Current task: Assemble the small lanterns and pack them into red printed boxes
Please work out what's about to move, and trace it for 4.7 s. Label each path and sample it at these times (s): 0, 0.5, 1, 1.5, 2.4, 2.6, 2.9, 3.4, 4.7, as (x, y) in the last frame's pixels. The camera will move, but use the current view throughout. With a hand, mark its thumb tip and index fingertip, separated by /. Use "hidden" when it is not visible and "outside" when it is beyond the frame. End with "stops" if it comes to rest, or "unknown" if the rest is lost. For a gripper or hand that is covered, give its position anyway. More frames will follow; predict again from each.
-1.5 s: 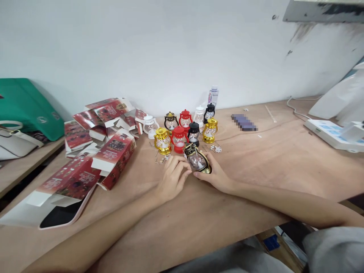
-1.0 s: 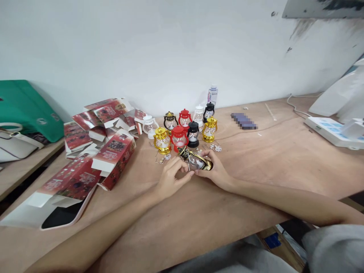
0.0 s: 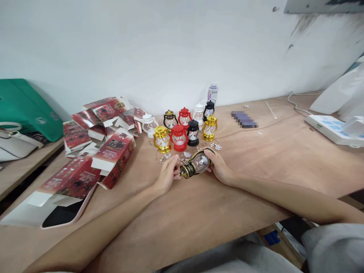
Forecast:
bronze and black mini lantern: (196, 165) (194, 163) (194, 163) (194, 163) (196, 160) (195, 158) (197, 153) (198, 152) (192, 157)
thin wire lantern handle: (179, 163) (175, 162) (175, 161) (174, 162) (175, 161) (173, 157) hidden hidden (188, 192)
left hand: (179, 155)/(174, 167) (179, 152)/(173, 165) (177, 152)/(172, 165) (175, 152)/(171, 167) (172, 153)/(169, 167) (169, 150)/(166, 163) (169, 158)/(165, 166) (178, 158)/(179, 153) (192, 180)/(195, 179)
right hand: (204, 150)/(202, 157) (203, 151)/(203, 157) (203, 152)/(204, 157) (202, 152)/(202, 157) (204, 150)/(206, 159) (204, 150)/(205, 156) (206, 148)/(205, 154) (205, 149)/(205, 153) (195, 172)/(199, 156)

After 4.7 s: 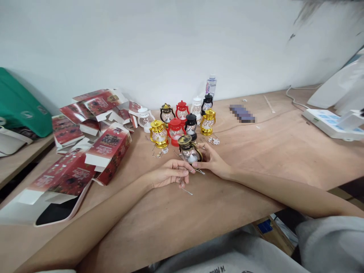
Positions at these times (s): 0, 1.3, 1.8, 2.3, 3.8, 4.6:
bronze and black mini lantern: (190, 152) (199, 160) (199, 160) (199, 160) (198, 163) (194, 158)
thin wire lantern handle: (185, 187) (215, 184) (220, 131) (219, 132) (225, 134) (225, 134)
left hand: (190, 175)/(193, 174) (193, 170)/(188, 174) (195, 167)/(185, 170) (193, 167)/(187, 170) (190, 171)/(189, 170) (183, 161)/(180, 164)
right hand: (193, 167)/(197, 151) (212, 192)/(210, 186) (223, 129)/(228, 133) (214, 128)/(219, 134) (200, 146)/(199, 151) (204, 151)/(197, 149)

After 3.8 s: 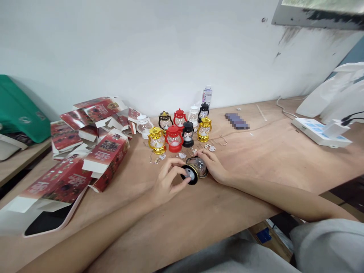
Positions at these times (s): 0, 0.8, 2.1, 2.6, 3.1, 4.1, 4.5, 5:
bronze and black mini lantern: (195, 169) (191, 164) (191, 168) (199, 165) (187, 171) stops
small white battery cover: (190, 174) hidden (184, 168) (199, 157) (186, 171) (197, 169) (195, 165) (197, 168)
left hand: (188, 177)/(186, 175) (180, 166)/(178, 170) (182, 169)/(182, 174) (195, 184)/(186, 152) (195, 183)/(191, 165) (185, 176)/(185, 162) stops
right hand: (197, 152)/(196, 157) (201, 157)/(194, 155) (195, 173)/(188, 158) (202, 180)/(199, 157) (200, 173)/(194, 163) (199, 166)/(198, 168) (203, 161)/(200, 160) (199, 166)/(199, 167)

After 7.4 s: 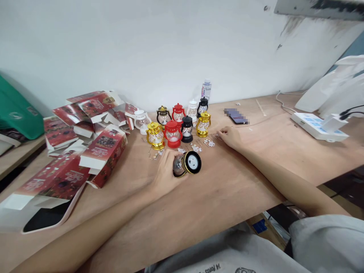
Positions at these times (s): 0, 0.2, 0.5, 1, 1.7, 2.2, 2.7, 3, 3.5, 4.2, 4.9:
right hand: (218, 131)/(219, 138) (216, 134)/(217, 136) (218, 128)/(218, 131) (198, 163)/(194, 163) (199, 165)/(196, 165) (199, 164)/(197, 166) (199, 163)/(196, 162) (199, 164)/(195, 163) (199, 165)/(197, 166) (198, 166)/(199, 168) (197, 168)/(196, 166)

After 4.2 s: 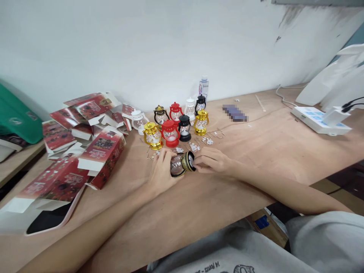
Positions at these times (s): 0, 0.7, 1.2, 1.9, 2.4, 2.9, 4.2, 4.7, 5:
bronze and black mini lantern: (182, 164) (182, 165) (182, 165) (181, 164) (180, 160) (189, 176) (189, 181) (189, 175) (187, 166)
small white battery cover: (191, 161) (190, 162) (189, 163) (189, 161) (193, 154) (201, 172) (205, 179) (204, 170) (212, 128)
left hand: (179, 170)/(177, 159) (181, 172)/(180, 161) (181, 172)/(179, 161) (181, 171)/(178, 161) (185, 170)/(177, 156) (182, 183)/(191, 172) (187, 185)/(191, 179) (182, 178)/(189, 175) (179, 170)/(188, 169)
right hand: (195, 165)/(196, 167) (194, 168)/(193, 165) (194, 169)/(193, 167) (194, 167)/(191, 165) (199, 159)/(194, 155) (205, 192)/(197, 173) (205, 206)/(199, 180) (209, 178)/(207, 174) (212, 129)/(215, 129)

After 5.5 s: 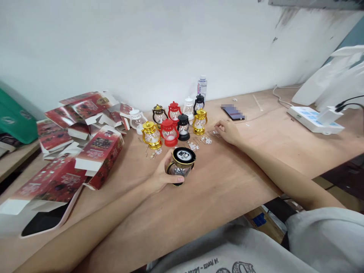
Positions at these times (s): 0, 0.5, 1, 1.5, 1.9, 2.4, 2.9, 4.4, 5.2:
bronze and black mini lantern: (181, 165) (181, 168) (184, 168) stops
left hand: (185, 181)/(183, 156) (186, 174)/(183, 158) (184, 171)/(185, 158) (186, 173)/(185, 160) stops
right hand: (216, 128)/(216, 129) (201, 161)/(197, 160) (194, 164)/(195, 165) (193, 165)/(194, 165) (195, 166)/(195, 169) (194, 166)/(195, 167) (195, 165)/(194, 167) (196, 167)/(196, 169) (196, 169)/(194, 168)

